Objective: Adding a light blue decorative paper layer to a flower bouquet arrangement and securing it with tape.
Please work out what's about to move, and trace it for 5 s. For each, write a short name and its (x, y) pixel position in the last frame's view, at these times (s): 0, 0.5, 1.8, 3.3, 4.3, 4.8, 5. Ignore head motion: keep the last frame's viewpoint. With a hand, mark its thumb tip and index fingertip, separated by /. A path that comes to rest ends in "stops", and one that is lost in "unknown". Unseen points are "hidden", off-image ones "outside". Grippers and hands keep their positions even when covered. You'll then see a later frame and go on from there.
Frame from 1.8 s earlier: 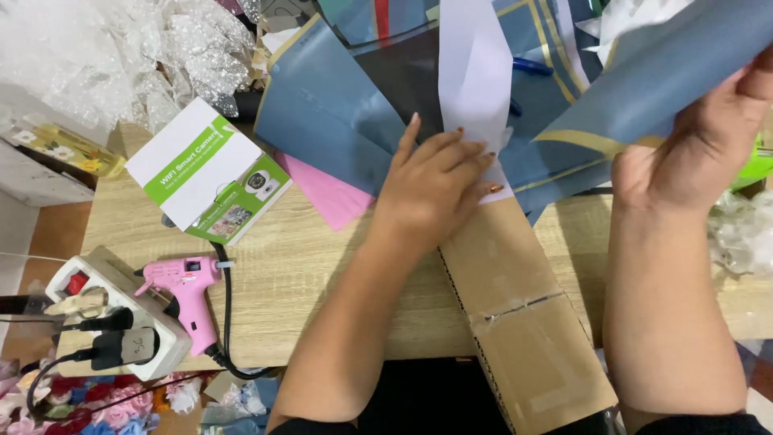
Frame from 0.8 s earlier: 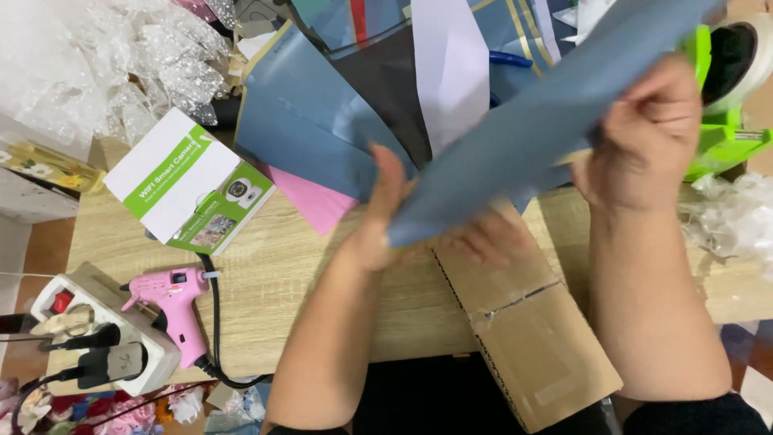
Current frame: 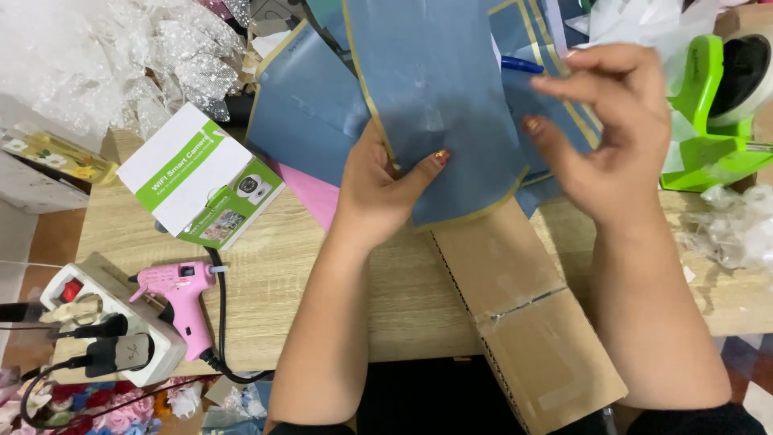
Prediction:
light blue paper sheet with gold border: (437, 103) (437, 88) (534, 95) (511, 132) (497, 117) (487, 135) (507, 99)
small piece of clear tape: (432, 118) (446, 129) hidden hidden hidden hidden hidden
left hand: (442, 152)/(430, 110) (408, 124)/(427, 113) (466, 155)/(475, 147) (457, 180)/(482, 147) (458, 151)/(466, 141) (437, 144)/(463, 124) (465, 151)/(472, 127)
right hand: (533, 107)/(542, 82) (469, 170)/(473, 126) (485, 133)/(488, 133) (512, 127)/(497, 143) (488, 136)/(485, 146) (518, 112)/(499, 124) (511, 113)/(503, 128)

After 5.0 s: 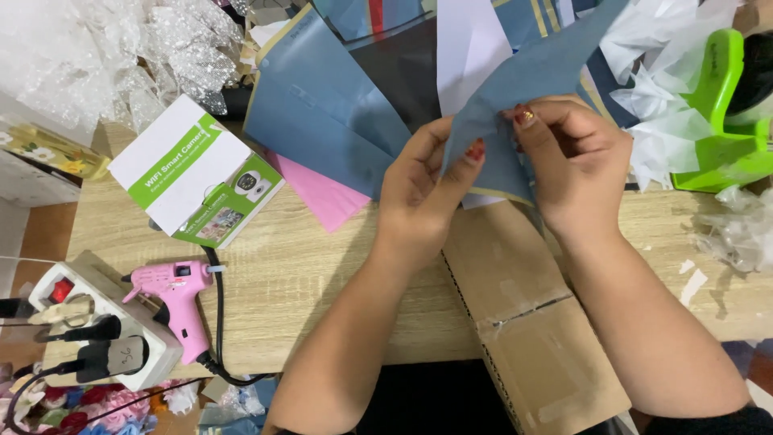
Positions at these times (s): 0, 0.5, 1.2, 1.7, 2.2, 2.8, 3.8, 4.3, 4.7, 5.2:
light blue paper sheet with gold border: (519, 97) (495, 87) (511, 106) (529, 106) (517, 122) (510, 108) (472, 102) (461, 107) (457, 109) (454, 110)
small piece of clear tape: hidden (465, 140) (467, 145) (476, 154) (473, 157) (470, 161) (475, 185) (481, 179) (483, 174) (485, 172)
left hand: (476, 151)/(482, 126) (411, 127)/(421, 117) (425, 125)/(432, 125) (466, 152)/(487, 149) (461, 165)/(470, 162) (455, 161)/(462, 162) (427, 138)/(412, 115) (418, 137)/(398, 110) (414, 137)/(395, 110) (411, 137)/(390, 112)
right hand: (522, 111)/(513, 127) (453, 173)/(475, 114) (477, 153)/(482, 117) (483, 152)/(487, 145) (469, 177)/(458, 196) (489, 179)/(467, 200) (497, 175)/(500, 201) (523, 167)/(522, 183) (528, 172)/(530, 180) (530, 171)/(532, 180)

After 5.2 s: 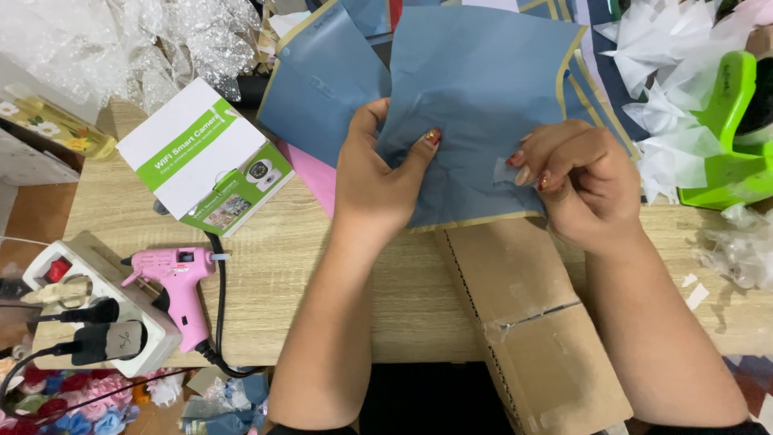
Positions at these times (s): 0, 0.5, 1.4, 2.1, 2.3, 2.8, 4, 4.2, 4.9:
light blue paper sheet with gold border: (477, 109) (471, 108) (456, 104) (442, 101) (436, 84) (459, 97) (452, 98) (450, 98) (440, 106)
small piece of clear tape: (505, 173) (501, 168) (494, 164) (503, 159) (509, 138) (555, 106) (470, 172) (469, 172) (517, 145)
left hand: (432, 133)/(412, 107) (426, 129)/(403, 106) (412, 118)/(382, 94) (412, 119)/(383, 99) (416, 114)/(400, 99) (414, 143)/(440, 132) (459, 120)/(436, 128) (443, 134)/(428, 140) (441, 118)/(418, 112)
right hand: (552, 174)/(552, 183) (544, 175)/(543, 182) (528, 165)/(525, 171) (550, 157)/(540, 163) (541, 154)/(560, 123) (546, 111)/(577, 84) (470, 187)/(474, 202) (472, 188)/(474, 203) (519, 152)/(539, 128)

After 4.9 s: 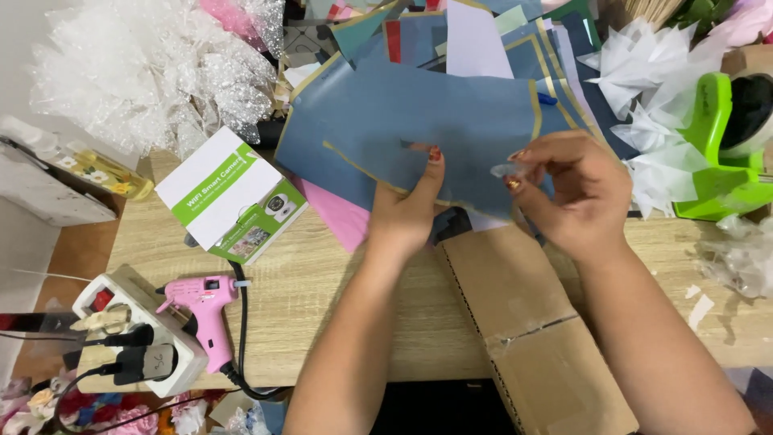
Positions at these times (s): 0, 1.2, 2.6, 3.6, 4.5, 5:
light blue paper sheet with gold border: (435, 139) (495, 142) (562, 167) (424, 100) (467, 128) (467, 120)
small piece of clear tape: (505, 170) (562, 190) hidden hidden hidden hidden
left hand: (435, 150)/(417, 145) (500, 202)/(483, 167) (542, 209)/(536, 210) (462, 164)/(449, 154) (489, 192)/(482, 173) (469, 175)/(471, 178)
right hand: (508, 176)/(523, 155) (556, 209)/(569, 158) outside (508, 167)/(515, 110) (508, 164)/(508, 150) (497, 176)/(495, 151)

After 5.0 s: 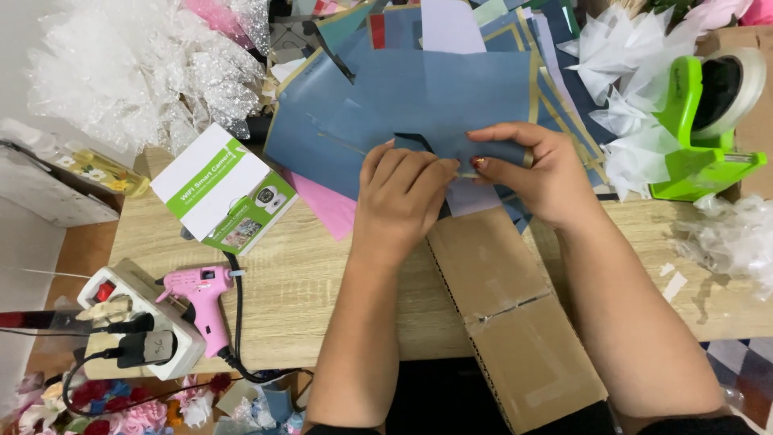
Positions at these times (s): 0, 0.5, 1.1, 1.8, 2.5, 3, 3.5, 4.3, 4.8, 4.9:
light blue paper sheet with gold border: (444, 111) (447, 115) (446, 115) (442, 113) (437, 110) (417, 107) (432, 100) (433, 112) (434, 124) (434, 124)
right hand: (477, 164)/(474, 140) (477, 164)/(473, 142) (471, 175)/(467, 153) (473, 166)/(468, 152) (484, 161)/(479, 145) (497, 142)/(486, 124) (463, 173)/(461, 171) (483, 157)/(459, 173) (474, 157)/(469, 151) (473, 155)/(469, 155)

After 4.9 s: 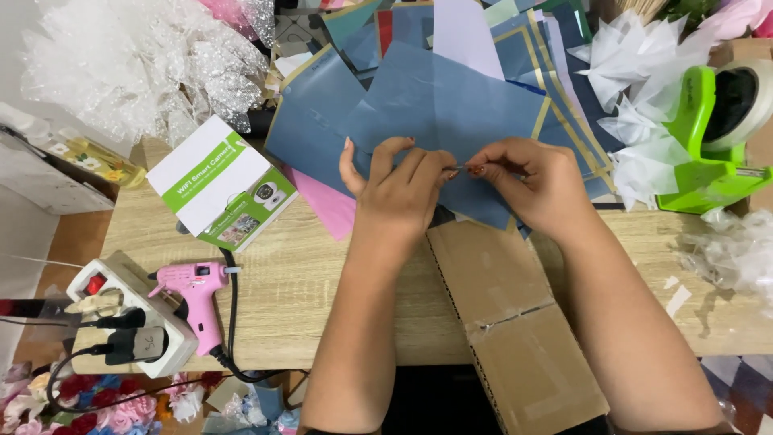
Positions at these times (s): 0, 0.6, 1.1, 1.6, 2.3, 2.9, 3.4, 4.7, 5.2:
light blue paper sheet with gold border: (441, 127) (440, 133) (439, 132) (430, 135) (428, 143) (431, 146) (427, 145) (435, 144) (443, 142)
left hand: (443, 162)/(443, 169) (445, 167)/(441, 172) (441, 170)/(445, 181) (448, 171)/(446, 192) (436, 164)/(435, 173) (435, 164)/(441, 171) (453, 176)/(455, 169) (354, 167)/(327, 143) (351, 165)/(325, 142)
right hand: (479, 160)/(475, 160) (472, 181)/(470, 154) (466, 186)/(464, 180) (476, 181)/(468, 179) (477, 163)/(468, 163) (479, 162)/(470, 166) (475, 166)/(467, 172) (448, 236)/(445, 230) (446, 240)/(450, 241)

